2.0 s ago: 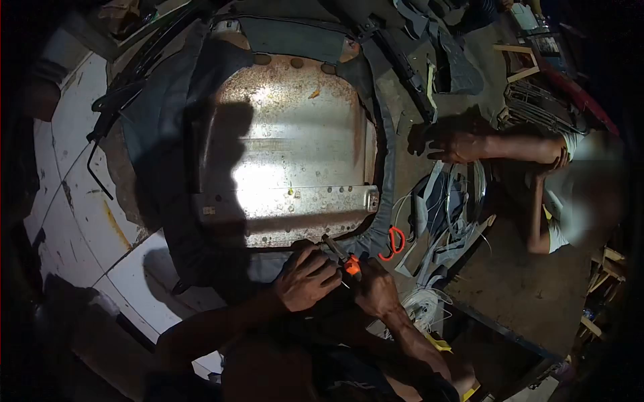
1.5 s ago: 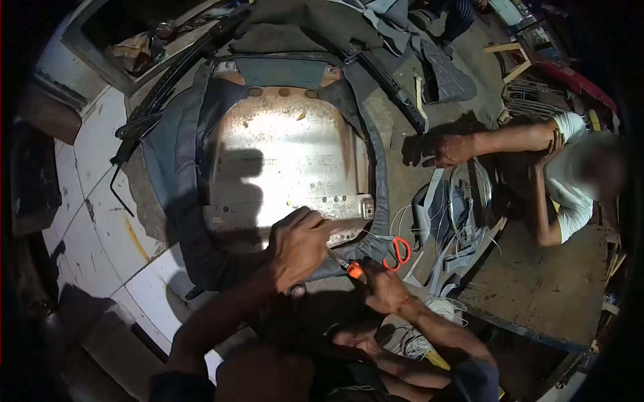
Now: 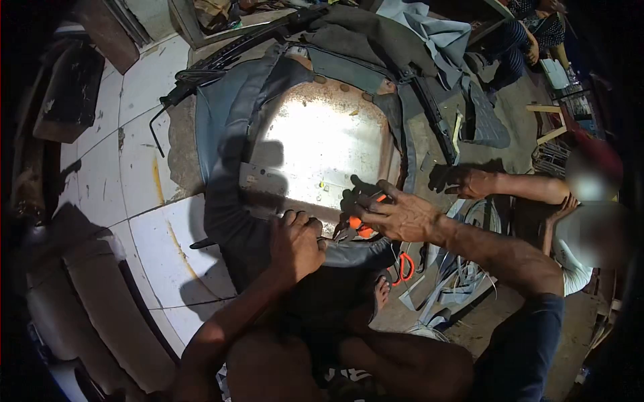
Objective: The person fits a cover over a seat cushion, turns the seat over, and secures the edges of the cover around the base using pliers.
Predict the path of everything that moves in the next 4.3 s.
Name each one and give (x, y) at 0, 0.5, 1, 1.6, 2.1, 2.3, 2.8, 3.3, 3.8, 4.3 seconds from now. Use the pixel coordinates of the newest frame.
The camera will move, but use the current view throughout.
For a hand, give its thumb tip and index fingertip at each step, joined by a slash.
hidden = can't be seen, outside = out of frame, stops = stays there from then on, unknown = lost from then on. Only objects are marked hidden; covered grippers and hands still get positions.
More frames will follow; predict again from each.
orange-handled pliers: (356, 226) (357, 230) (371, 234) (359, 226) (355, 229) (355, 228) (364, 232) (373, 245) (357, 246) (354, 246)
short piece of thin metal wire: hidden (314, 261) (325, 266) (309, 264) (324, 233) (329, 221) (342, 193) (320, 182) (325, 188) (319, 188)
left hand: (322, 242)/(315, 232) (324, 242)/(316, 228) (326, 246)/(320, 232) (324, 242)/(319, 238) (324, 251)/(320, 245) (322, 253)/(318, 244) (325, 240)/(319, 236) (363, 226)/(353, 220) (356, 219)/(347, 223) (340, 206)/(338, 212)
right hand: (377, 222)/(359, 211) (366, 226)/(373, 225) (400, 225)/(391, 218) (381, 226)/(363, 213) (377, 228)/(368, 219) (376, 231)/(365, 217) (383, 239)/(385, 236) (386, 268)/(378, 248) (375, 269)/(362, 239) (370, 265)/(360, 243)

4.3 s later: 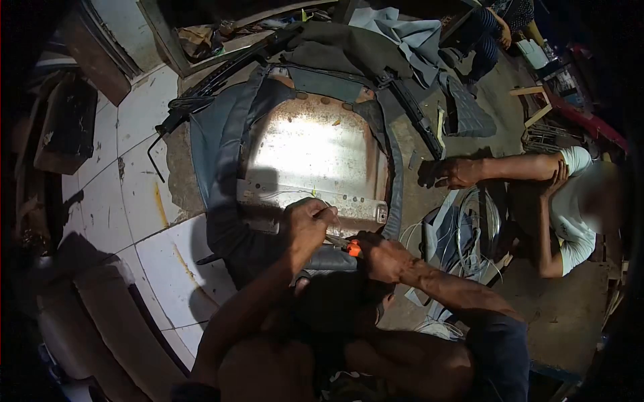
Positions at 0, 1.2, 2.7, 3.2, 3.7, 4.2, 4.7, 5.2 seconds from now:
orange-handled pliers: (351, 247) (350, 225) (353, 219) (354, 226) (361, 230) (371, 238) (358, 228) (359, 227)
short piece of thin metal wire: (310, 195) hidden (180, 308) stops
left hand: (333, 210)/(331, 216) (284, 249)/(278, 233) (296, 244)/(290, 236) stops
right hand: (368, 263)/(357, 244) (364, 216)/(364, 204) (373, 212)/(361, 205) (373, 220)/(365, 212) (390, 229)/(387, 229) (397, 251)/(373, 247) (381, 224)/(370, 219) (380, 221)/(372, 218)

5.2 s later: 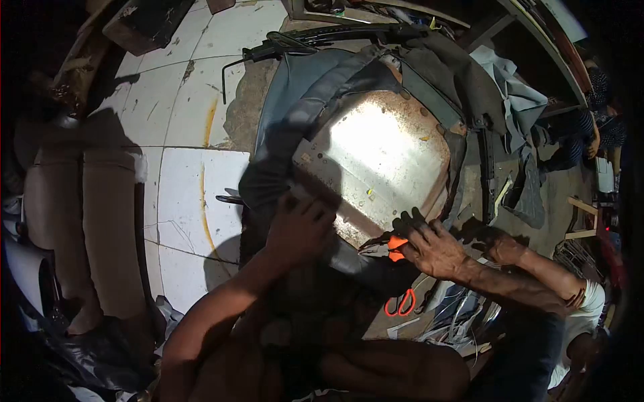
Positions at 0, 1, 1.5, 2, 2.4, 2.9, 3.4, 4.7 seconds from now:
metal seat base with grey cover: (365, 169) (367, 169) (367, 168) (367, 169) (367, 170) (373, 171) (399, 185) (382, 172)
orange-handled pliers: (393, 248) (394, 254) (393, 257) (399, 261) (403, 262) (403, 259) (426, 315) (426, 315)
left hand: (330, 231)/(328, 217) (330, 228)/(327, 216) (331, 229)/(328, 217) (326, 231)/(329, 215) (328, 237)/(328, 221) (331, 230)/(326, 215) (337, 245)/(323, 231) (318, 252)/(316, 241)
right hand: (413, 253)/(409, 246) (413, 262)/(409, 250) (407, 260)/(406, 241) (415, 283)/(408, 264) (400, 284)/(405, 259) (411, 286)/(413, 264) (400, 297)/(420, 282) (345, 271)/(348, 256)

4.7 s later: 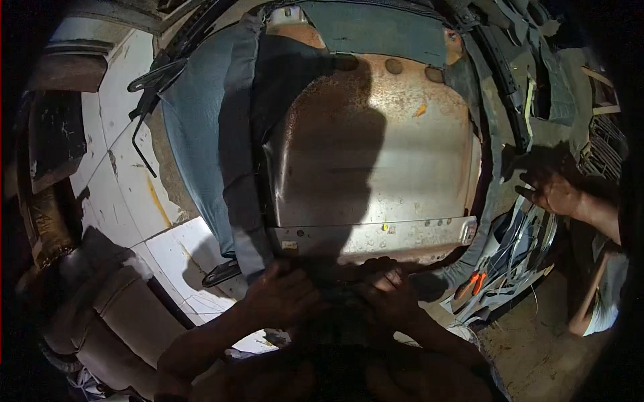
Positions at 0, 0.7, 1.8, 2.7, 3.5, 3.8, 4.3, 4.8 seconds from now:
metal seat base with grey cover: (362, 156) (371, 165) (387, 186) (379, 174) (376, 171) (374, 171) (381, 178) (386, 177)
left hand: (318, 306)/(310, 297) (331, 300)/(331, 281) (336, 291)/(344, 281) (330, 297)/(343, 282) (321, 296)/(329, 284) (319, 289)/(321, 278) (314, 286)/(324, 267) (310, 284)/(319, 268)
right hand: (360, 301)/(358, 286) (359, 295)/(357, 284) (362, 291)/(360, 281) (363, 290)/(363, 270) (356, 285)/(362, 273) (357, 285)/(360, 271) (366, 287)/(364, 272) (363, 287)/(360, 279)

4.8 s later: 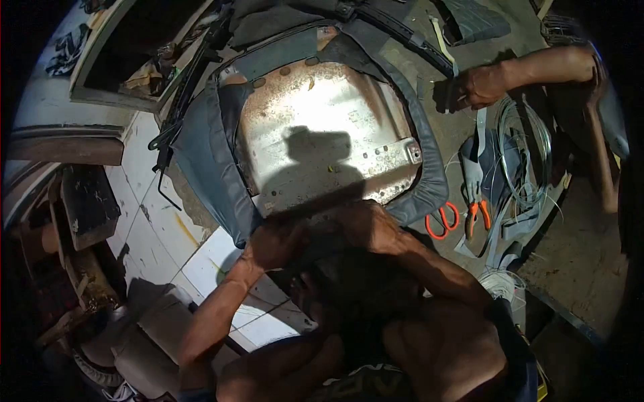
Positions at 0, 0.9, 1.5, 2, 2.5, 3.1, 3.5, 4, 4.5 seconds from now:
metal seat base with grey cover: (322, 141) (318, 140) (321, 143) (321, 142) (325, 142) (338, 143) (333, 31) (342, 7) (300, 115)
left hand: (301, 245)/(304, 228) (321, 242)/(315, 233) (320, 244)/(316, 231) (326, 239)/(322, 226) (326, 233)/(323, 228) (324, 227)/(310, 229) (209, 60)/(231, 98) (248, 22)/(248, 64) (312, 192)/(306, 197)
right hand: (344, 233)/(337, 225) (347, 234)/(339, 218) (348, 229)/(341, 220) (350, 232)/(341, 217) (386, 235)/(378, 214) (481, 174)/(461, 166) unknown

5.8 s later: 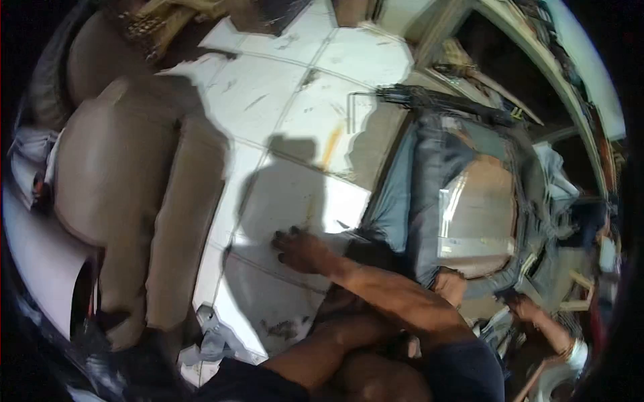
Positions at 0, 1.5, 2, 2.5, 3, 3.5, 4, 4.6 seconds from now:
metal seat base with grey cover: (473, 206) (468, 215) (458, 215) (456, 215) (456, 217) (467, 215) (481, 225) (480, 226)
orange-handled pliers: (450, 356) (450, 356) (450, 356) (450, 356) (450, 356) (450, 356) (451, 355) (446, 374)
short piece of thin metal wire: hidden (481, 288) (469, 284) (466, 285) (461, 287) hidden hidden hidden
left hand: (434, 303)/(432, 303) (457, 287)/(452, 284) (458, 288)/(451, 287) (457, 292)/(452, 290) (451, 293)/(450, 285) (463, 283)/(457, 281) (459, 284)/(452, 282) (457, 284)/(449, 279)
right hand: (286, 259)/(276, 254) (485, 298)/(488, 294) (475, 291)/(476, 291) (470, 293)/(471, 292) (464, 291)/(464, 293) (519, 304)/(512, 306) (456, 355)/(462, 359) (446, 373)/(446, 372)

